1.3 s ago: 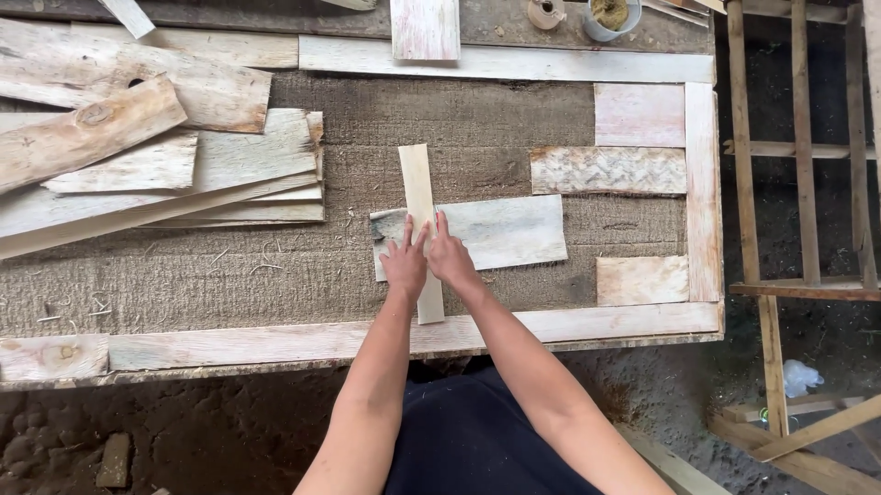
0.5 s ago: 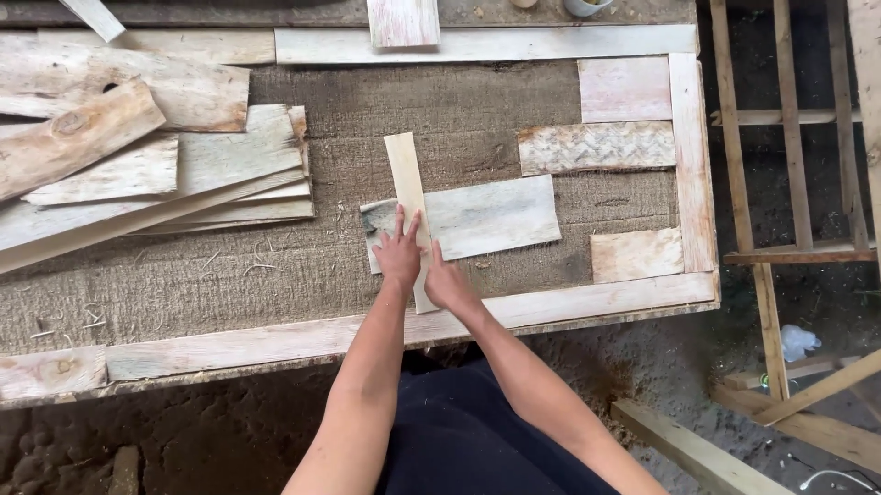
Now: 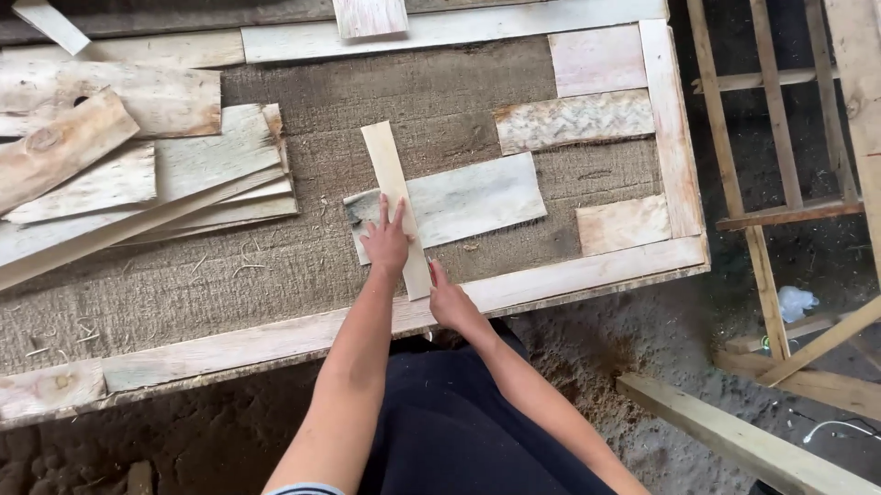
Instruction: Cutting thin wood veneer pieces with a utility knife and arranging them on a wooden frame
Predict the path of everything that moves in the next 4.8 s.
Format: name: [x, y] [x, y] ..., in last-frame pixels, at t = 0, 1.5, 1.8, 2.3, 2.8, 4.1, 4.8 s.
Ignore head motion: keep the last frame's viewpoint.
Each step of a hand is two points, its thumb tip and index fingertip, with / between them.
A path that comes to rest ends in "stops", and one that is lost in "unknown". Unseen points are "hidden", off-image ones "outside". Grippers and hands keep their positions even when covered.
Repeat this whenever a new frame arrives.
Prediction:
red utility knife: [432, 271] [479, 236] [491, 222] [514, 204] [520, 198] [495, 229] [514, 205]
narrow pale wood strip: [396, 210] [319, 200] stops
grey veneer sheet with dark streak: [457, 203] [460, 194] [470, 172] [485, 161] [505, 158] [469, 218] [421, 229]
left hand: [411, 238]/[401, 201] [386, 242]/[353, 221] [397, 220]/[385, 215] [416, 216]/[403, 208] [401, 171]/[395, 164] [416, 181]/[434, 195] [389, 191]/[380, 176]
right hand: [431, 288]/[432, 265] [461, 227]/[467, 231] [475, 209]/[479, 213] [501, 188]/[500, 197] [501, 193]/[504, 192] [478, 212]/[466, 232] [493, 200]/[491, 200]

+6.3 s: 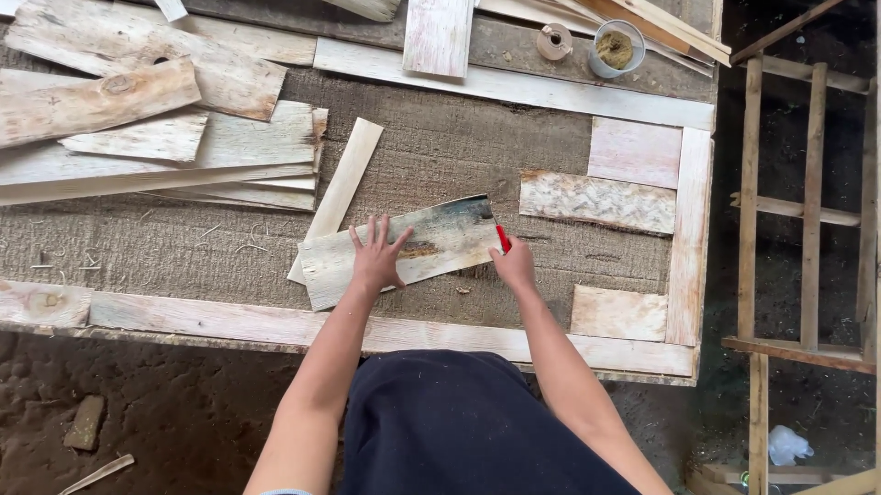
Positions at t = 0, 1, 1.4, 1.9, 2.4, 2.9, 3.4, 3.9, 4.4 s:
red utility knife: [504, 241] [446, 228] [440, 224] [434, 221] [432, 220] [433, 228] [437, 235] [441, 249] [450, 265]
right hand: [488, 252]/[497, 246] [440, 243]/[445, 246] [437, 239]/[441, 241] [435, 246]/[439, 242] [432, 243]/[438, 239] [434, 250]/[440, 244] [441, 255]/[445, 251] [444, 274]/[446, 269] [452, 288]/[455, 286]

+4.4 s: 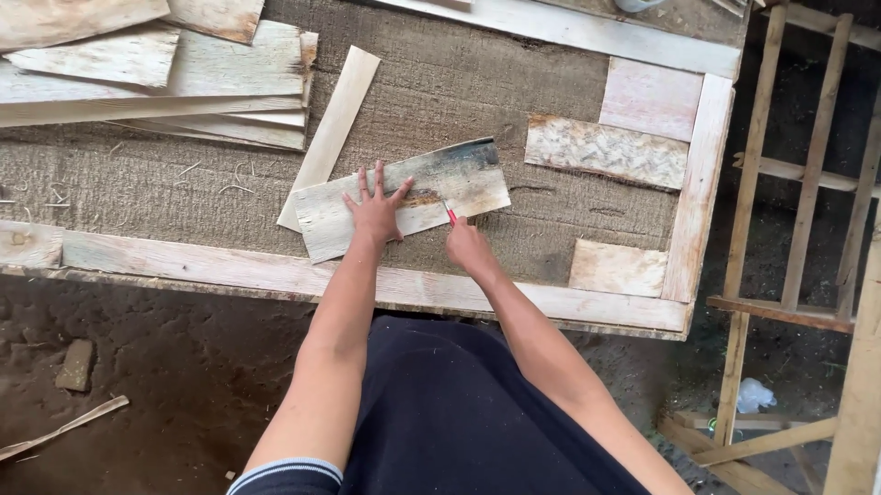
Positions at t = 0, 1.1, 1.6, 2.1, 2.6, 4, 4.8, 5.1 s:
red utility knife: [452, 216] [486, 274] [521, 220] [479, 202] [475, 212] [456, 233] [550, 233] [597, 239]
grey veneer sheet with dark streak: [399, 201] [372, 216] [367, 222] [327, 217] [327, 227] [367, 208] [459, 208] [511, 211]
square dark-stained veneer offcut: hidden [474, 182] [474, 197] [436, 205] [446, 199] [341, 47] stops
left hand: [401, 241]/[411, 181] [402, 246]/[411, 176] [387, 270]/[410, 195] [360, 250]/[369, 175] [387, 177]/[391, 175] [284, 202]/[283, 182] [387, 201]/[384, 184] [444, 199]/[437, 182]
right hand: [454, 240]/[457, 238] [474, 276]/[475, 271] [501, 202]/[519, 203] [466, 183]/[471, 197] [476, 187]/[475, 199] [439, 224]/[445, 221] [532, 223]/[539, 216] [582, 229]/[587, 222]

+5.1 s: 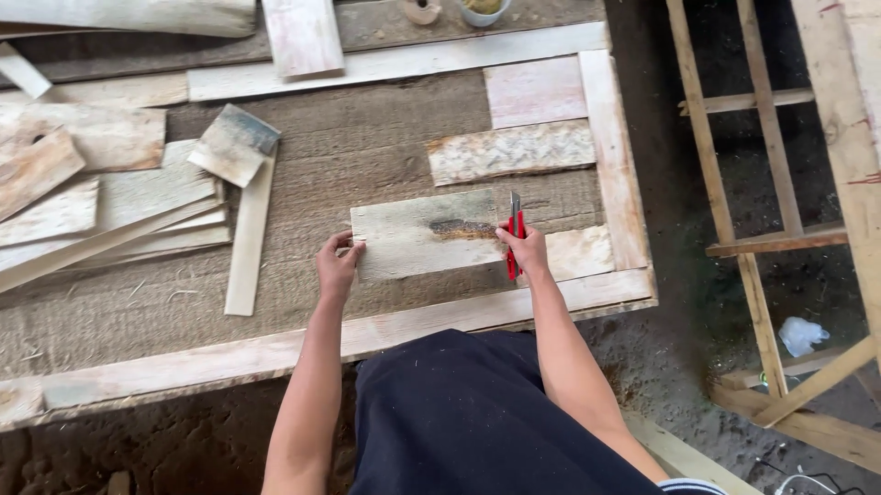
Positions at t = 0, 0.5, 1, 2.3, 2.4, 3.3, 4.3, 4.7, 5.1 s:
red utility knife: [515, 235] [590, 214] [608, 202] [612, 201] [612, 202] [612, 202] [604, 158] stops
grey veneer sheet with dark streak: [427, 235] [509, 211] [532, 200] stops
left hand: [362, 244]/[352, 231] [445, 224]/[440, 211] [475, 212]/[466, 199] [482, 220]/[472, 202] [482, 220]/[472, 202] [481, 223]/[472, 203] [447, 183]/[430, 172] [443, 184]/[429, 177] [450, 182]/[430, 178]
right hand: [497, 231]/[501, 223] [574, 210]/[576, 204] [595, 197]/[594, 191] [601, 199]/[598, 193] [601, 198]/[598, 193] [601, 201]/[601, 195] [592, 160]/[593, 158] stops

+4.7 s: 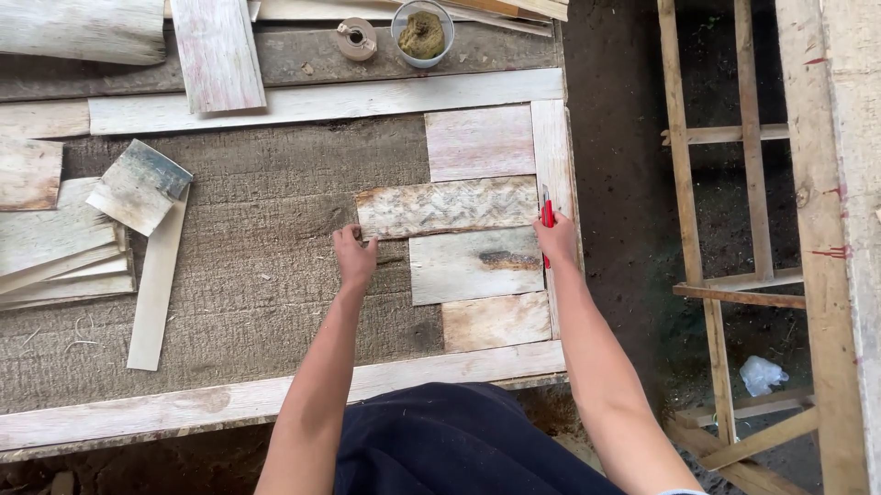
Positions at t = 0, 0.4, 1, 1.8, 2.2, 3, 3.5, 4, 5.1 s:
red utility knife: [546, 223] [548, 223] [550, 228] [510, 268] [420, 285] [305, 257] [293, 252] [322, 311] [360, 246]
mottled rough veneer piece: [446, 208] [447, 206] [447, 209] [392, 254] [301, 266] [288, 267] stops
left hand: [375, 239]/[360, 230] [383, 236]/[362, 231] [383, 237]/[358, 224] [319, 272]/[300, 273] [220, 304]/[203, 308] [274, 299]/[274, 268] [275, 296]/[276, 265] [272, 294]/[267, 266] [163, 301]/[134, 279]
right hand: [535, 225]/[537, 220] [534, 225]/[535, 218] [537, 224]/[540, 220] [481, 261]/[497, 255] [402, 277]/[404, 267] [300, 280]/[314, 285] [287, 276]/[302, 281] [316, 327]/[329, 336] [339, 267]/[372, 240]

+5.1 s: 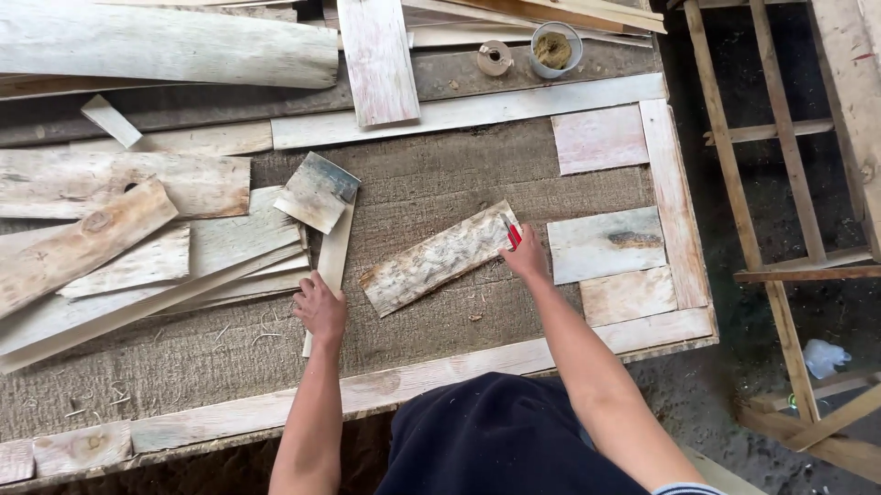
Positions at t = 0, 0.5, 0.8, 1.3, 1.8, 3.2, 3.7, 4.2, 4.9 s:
red utility knife: [513, 234] [520, 246] [511, 262] [454, 302] stops
narrow pale wood strip: [332, 268] [347, 306] [377, 296] [412, 273] stops
mottled rough veneer piece: [440, 257] [429, 270] [416, 276] stops
left hand: [339, 296]/[316, 277] [362, 324]/[335, 309] [395, 314]/[369, 301] [421, 287]/[407, 282] [426, 294]/[404, 264] [434, 303]/[421, 264] stops
right hand: [498, 253]/[521, 228] [503, 256]/[521, 242] [496, 267]/[503, 263] [437, 311]/[444, 308] [445, 314]/[451, 311] stops

